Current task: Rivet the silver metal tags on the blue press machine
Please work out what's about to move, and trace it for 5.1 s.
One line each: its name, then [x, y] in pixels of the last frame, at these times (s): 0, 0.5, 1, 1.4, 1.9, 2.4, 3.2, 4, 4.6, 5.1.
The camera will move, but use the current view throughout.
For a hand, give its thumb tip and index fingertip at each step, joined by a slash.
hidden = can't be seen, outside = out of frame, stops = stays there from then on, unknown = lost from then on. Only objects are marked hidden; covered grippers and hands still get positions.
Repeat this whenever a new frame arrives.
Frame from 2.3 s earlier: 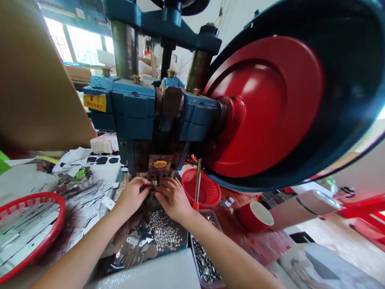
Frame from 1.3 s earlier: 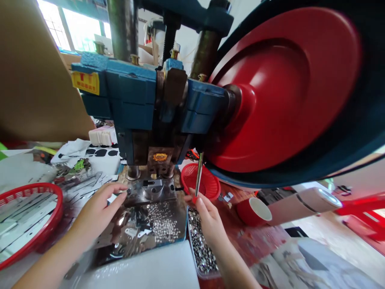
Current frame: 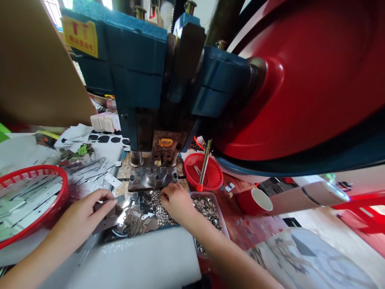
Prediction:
silver metal tag: [119, 205] [144, 184] [157, 175] [156, 170] [156, 170] [156, 170] hidden [155, 171] [157, 170] [158, 169]
left hand: [114, 202]/[111, 200] [137, 183]/[140, 177] [144, 179]/[156, 173] [141, 178]/[153, 171] [135, 180]/[146, 170] [140, 207]/[143, 204] [145, 171]/[147, 169] [150, 167]/[152, 165] stops
right hand: [165, 195]/[163, 198] [161, 173]/[155, 170] [162, 172]/[158, 170] [163, 168]/[160, 163] [176, 171]/[172, 170] [174, 185]/[171, 187] [157, 176]/[154, 171] [161, 176]/[154, 172] [163, 176]/[155, 171] [164, 176]/[153, 172]

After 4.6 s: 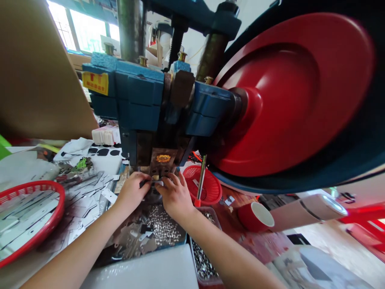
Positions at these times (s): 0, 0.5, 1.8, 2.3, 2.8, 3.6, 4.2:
silver metal tag: [155, 184] [156, 183] [157, 182] [181, 190] [190, 203] [194, 192] [196, 185]
left hand: [150, 181]/[152, 180] [150, 181]/[152, 180] [151, 182]/[154, 180] [144, 176]/[146, 172] [144, 201]/[147, 191] [100, 204]/[105, 197] [108, 199]/[112, 195]
right hand: [161, 191]/[153, 185] [162, 190]/[151, 186] [162, 190]/[152, 186] [188, 188]/[182, 184] [200, 202]/[188, 197] [181, 189]/[176, 186] [192, 187]/[191, 183]

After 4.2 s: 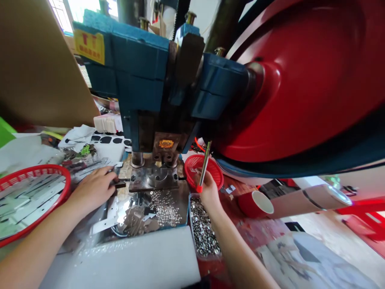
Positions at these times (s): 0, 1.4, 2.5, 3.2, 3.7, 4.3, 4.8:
small silver metal clip: hidden hidden [151, 213] [150, 170] [152, 170] [154, 169] hidden
left hand: [113, 183]/[116, 180] [154, 168]/[154, 167] [147, 209]/[146, 211] [146, 171]/[146, 170] [149, 167]/[149, 166] [151, 168]/[152, 167] [137, 168]/[135, 165]
right hand: [195, 174]/[193, 171] [162, 169]/[160, 168] [171, 186]/[168, 184] [158, 172]/[155, 171] [158, 176]/[154, 171] [155, 176]/[155, 171] unknown

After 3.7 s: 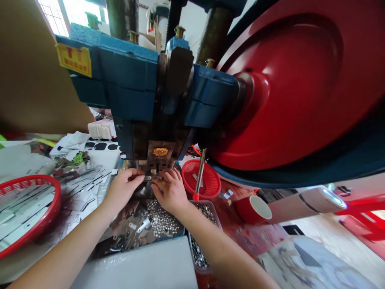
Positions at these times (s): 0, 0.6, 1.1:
left hand: [144, 175]/[144, 174] [147, 176]/[148, 175] [131, 177]/[130, 174]

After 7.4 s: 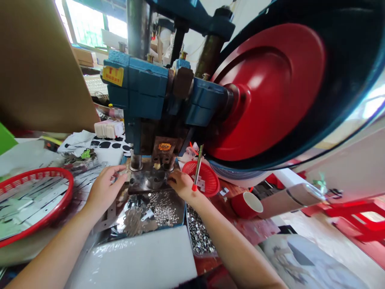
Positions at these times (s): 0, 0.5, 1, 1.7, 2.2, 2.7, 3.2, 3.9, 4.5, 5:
silver metal tag: hidden hidden hidden hidden hidden hidden [107, 217] [144, 198] [156, 171] [155, 173]
left hand: [126, 174]/[126, 168] [140, 202]/[139, 198] [139, 198]/[140, 194] [130, 195]/[135, 191] [115, 209]/[113, 205] [109, 204]/[108, 206] [110, 211]/[104, 212] [139, 196]/[140, 198] [153, 170]/[155, 167] [125, 187]/[127, 186]
right hand: [168, 181]/[166, 180] [173, 178]/[169, 179] [170, 191]/[163, 192] [160, 199]/[159, 201] [163, 181]/[160, 184] [162, 177]/[156, 173] [154, 193]/[147, 193] [147, 197]/[141, 203] [160, 172]/[158, 166] [168, 183]/[165, 182]

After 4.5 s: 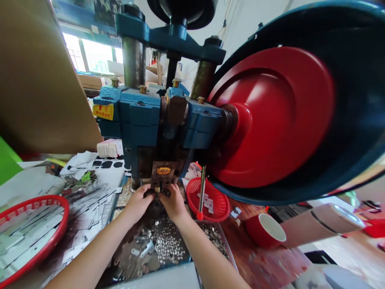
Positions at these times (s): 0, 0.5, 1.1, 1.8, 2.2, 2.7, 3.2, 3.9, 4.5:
small silver metal clip: hidden hidden hidden [132, 216] [148, 198] [154, 196] [154, 193] hidden hidden
left hand: [153, 193]/[156, 189] [122, 216]/[125, 213] [122, 233]/[121, 230] [131, 218]/[132, 216] [141, 201]/[142, 199] [151, 192]/[153, 192] [150, 192]/[152, 189] [109, 231]/[112, 225] [110, 247]/[110, 229]
right hand: [161, 194]/[159, 188] [170, 208]/[166, 207] [179, 214]/[174, 214] [171, 200]/[169, 202] [156, 198]/[154, 197] [161, 202]/[157, 196] [158, 203]/[156, 195] unknown

